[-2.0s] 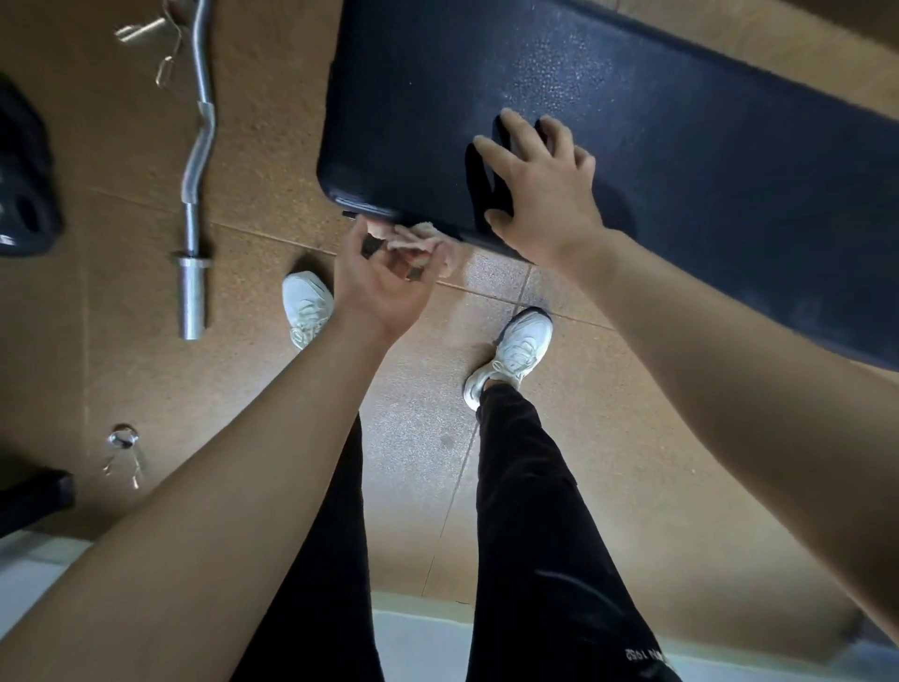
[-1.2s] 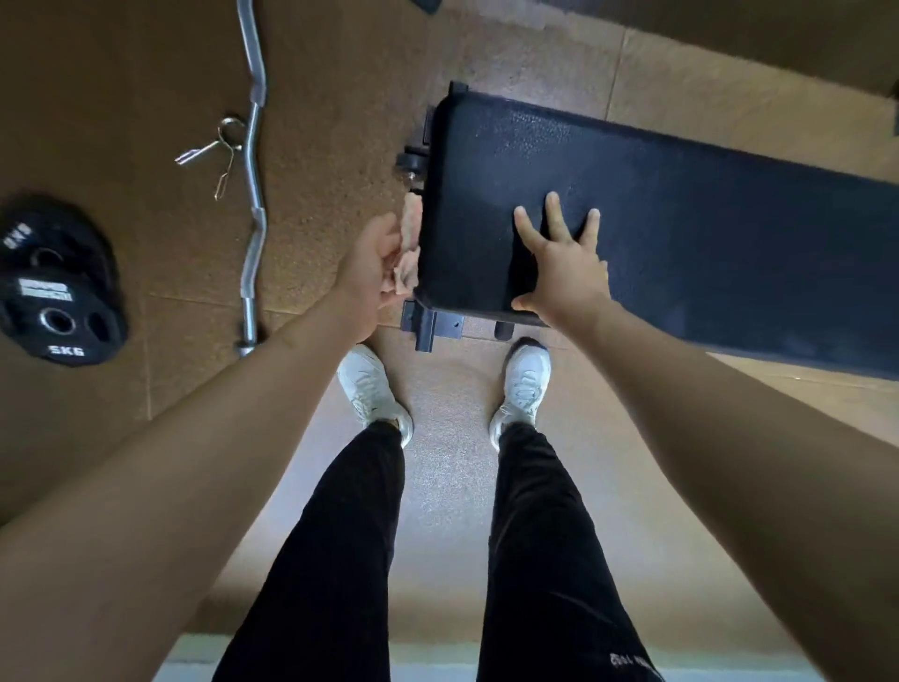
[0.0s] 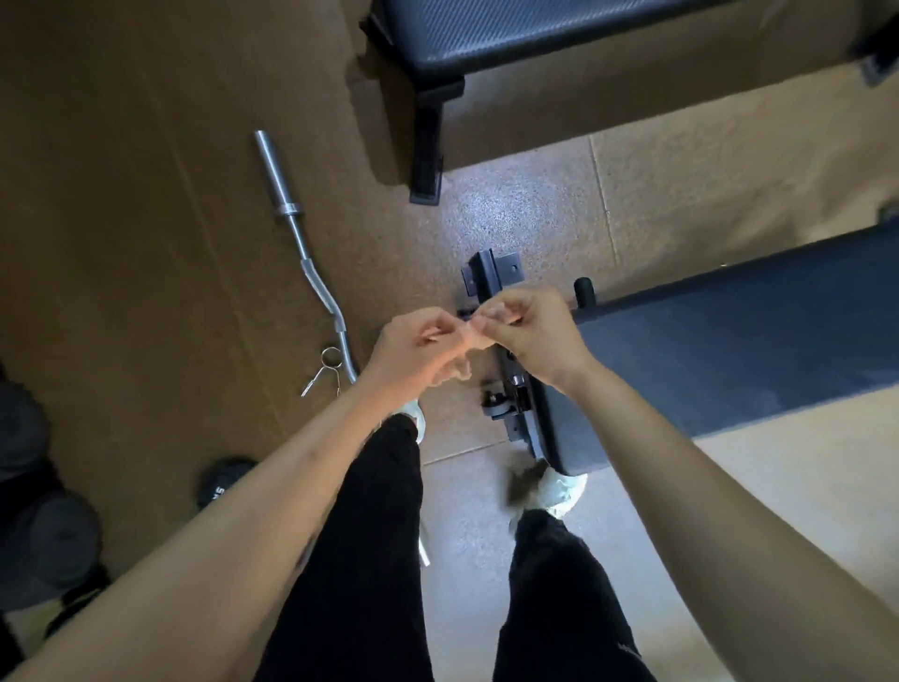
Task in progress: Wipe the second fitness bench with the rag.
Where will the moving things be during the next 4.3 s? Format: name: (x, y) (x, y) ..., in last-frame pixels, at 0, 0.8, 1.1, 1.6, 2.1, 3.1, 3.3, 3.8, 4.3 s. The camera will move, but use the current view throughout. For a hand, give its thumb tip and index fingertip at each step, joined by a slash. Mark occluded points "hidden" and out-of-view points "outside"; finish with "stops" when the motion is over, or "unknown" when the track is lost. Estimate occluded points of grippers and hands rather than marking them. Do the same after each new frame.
pink and white striped rag: (464, 342) (472, 74) outside outside outside outside outside outside outside
left hand: (476, 332)/(468, 341) (425, 45)/(423, 57) outside outside (471, 52)/(511, 22) (536, 14)/outside (532, 48)/(565, 14) outside (618, 23)/outside
right hand: (477, 325)/(477, 324) (533, 90)/(532, 66) (545, 45)/(532, 46) (538, 4)/outside outside outside outside outside outside

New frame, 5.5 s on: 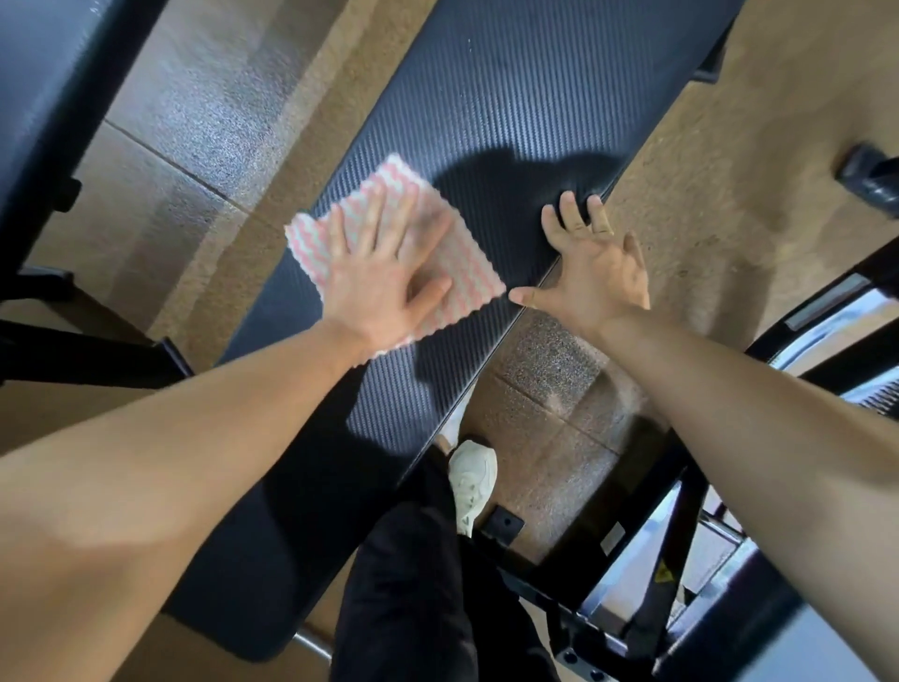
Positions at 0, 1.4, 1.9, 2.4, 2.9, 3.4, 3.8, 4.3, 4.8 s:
pink and white striped rag: (395, 256) (461, 74) (552, 149) outside outside outside outside outside outside
left hand: (443, 276)/(439, 211) (514, 46)/outside (625, 191)/(619, 110) outside (692, 6)/outside outside outside outside outside
right hand: (512, 290)/(550, 202) (589, 174)/(624, 79) (676, 51)/outside (683, 33)/outside outside outside outside outside outside

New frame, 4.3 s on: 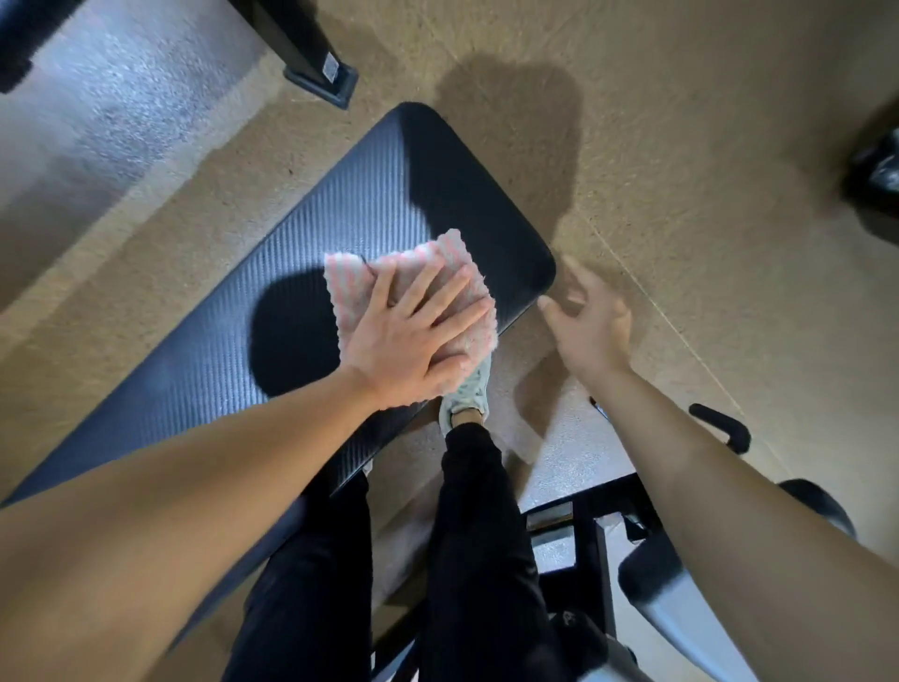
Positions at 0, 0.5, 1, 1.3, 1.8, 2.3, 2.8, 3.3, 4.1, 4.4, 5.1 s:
pink and white striped rag: (413, 309) (429, 189) (498, 255) (477, 276) (595, 268) (537, 209) (464, 132) (359, 124) (217, 256) (165, 313) (36, 446)
left hand: (467, 356)/(485, 295) (499, 187)/(482, 132) (524, 306)/(538, 236) (442, 310)/(413, 240) (439, 332)/(405, 257) (443, 330)/(406, 255) (438, 335)/(402, 260) (422, 331)/(401, 260) (311, 385)/(216, 358) (249, 431)/(190, 401) (151, 544)/(55, 541)
right hand: (542, 299)/(560, 257) (536, 299)/(549, 265) (569, 285)/(583, 254) (483, 310)/(504, 228) (613, 278)/(606, 268) (541, 231)/(526, 201) (477, 176)/(462, 124) (397, 160)/(353, 124) (271, 298)/(211, 262) (228, 349)/(153, 317) (120, 464)/(26, 450)

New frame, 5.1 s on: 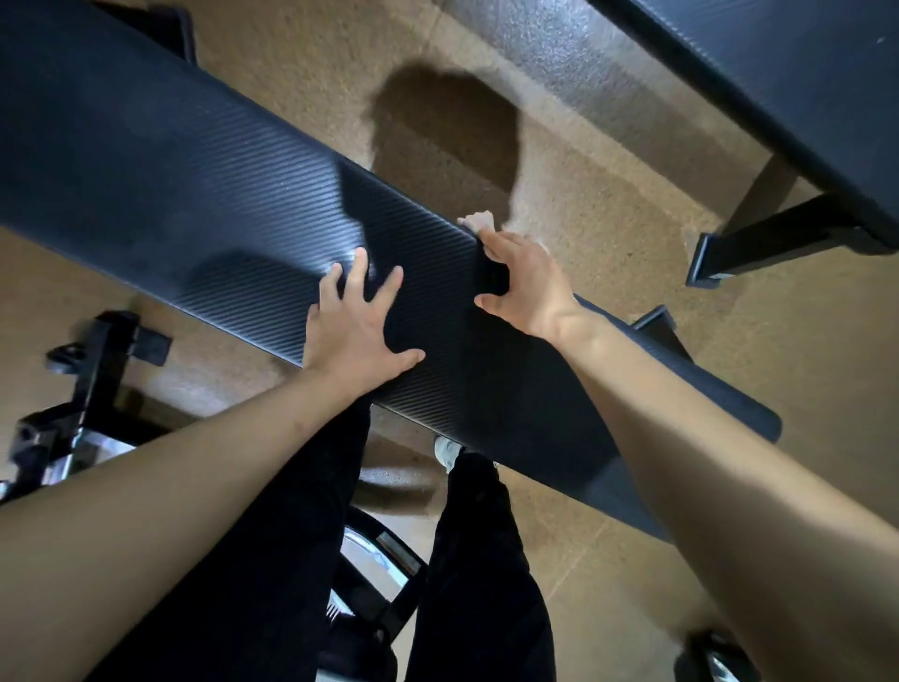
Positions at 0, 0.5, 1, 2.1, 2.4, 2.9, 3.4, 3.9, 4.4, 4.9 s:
pink and white striped rag: (482, 228) (394, 175) (301, 121) outside outside outside outside outside outside outside
left hand: (428, 350)/(394, 259) (345, 322)/(340, 253) (281, 263)/(201, 175) (29, 128)/outside outside outside outside outside outside outside
right hand: (480, 297)/(475, 219) (391, 256)/(373, 163) (320, 203)/(297, 123) (2, 19)/outside outside outside outside outside (18, 62)/outside (20, 65)/outside

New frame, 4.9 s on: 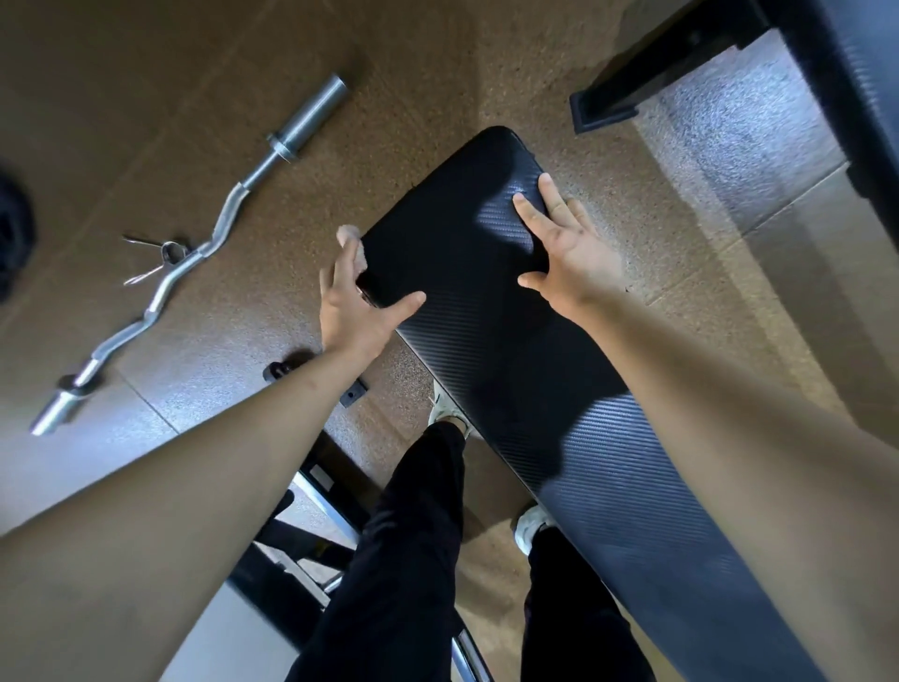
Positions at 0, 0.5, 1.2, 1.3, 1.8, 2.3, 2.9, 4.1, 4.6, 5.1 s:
pink and white striped rag: (351, 246) (428, 379) (531, 512) (542, 527) (586, 581) (644, 651) (669, 667) outside outside outside
left hand: (422, 297)/(362, 233) (491, 393)/(437, 382) (510, 485)/(545, 503) (520, 495)/(551, 508) (569, 545)/(590, 557) (637, 606)/(640, 627) (698, 650)/(666, 661) outside/(709, 672) outside outside
right hand: (526, 278)/(524, 193) (564, 395)/(591, 344) (635, 518)/(638, 463) (662, 545)/(671, 499) (680, 627)/(709, 578) (732, 652)/(738, 623) outside/(672, 663) outside outside outside

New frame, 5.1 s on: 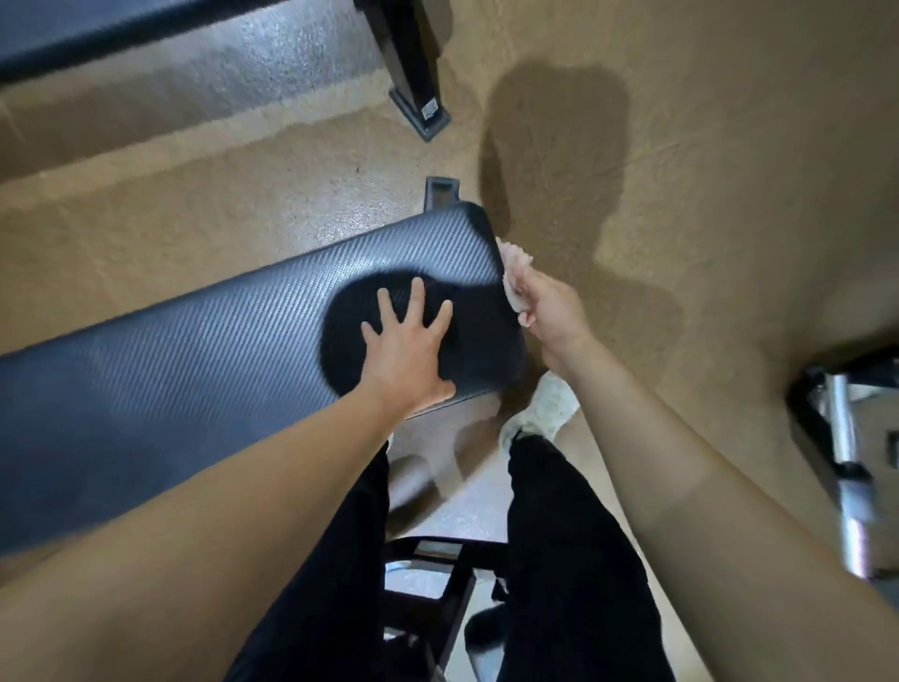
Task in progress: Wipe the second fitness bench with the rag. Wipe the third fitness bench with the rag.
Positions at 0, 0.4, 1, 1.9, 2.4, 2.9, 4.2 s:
pink and white striped rag: (514, 274) (479, 207) (764, 9) outside outside outside outside
left hand: (455, 388)/(445, 299) (472, 339)/(443, 295) outside/(729, 8) outside outside outside outside
right hand: (514, 256)/(499, 263) (503, 198)/(494, 187) (766, 23)/outside outside outside outside outside

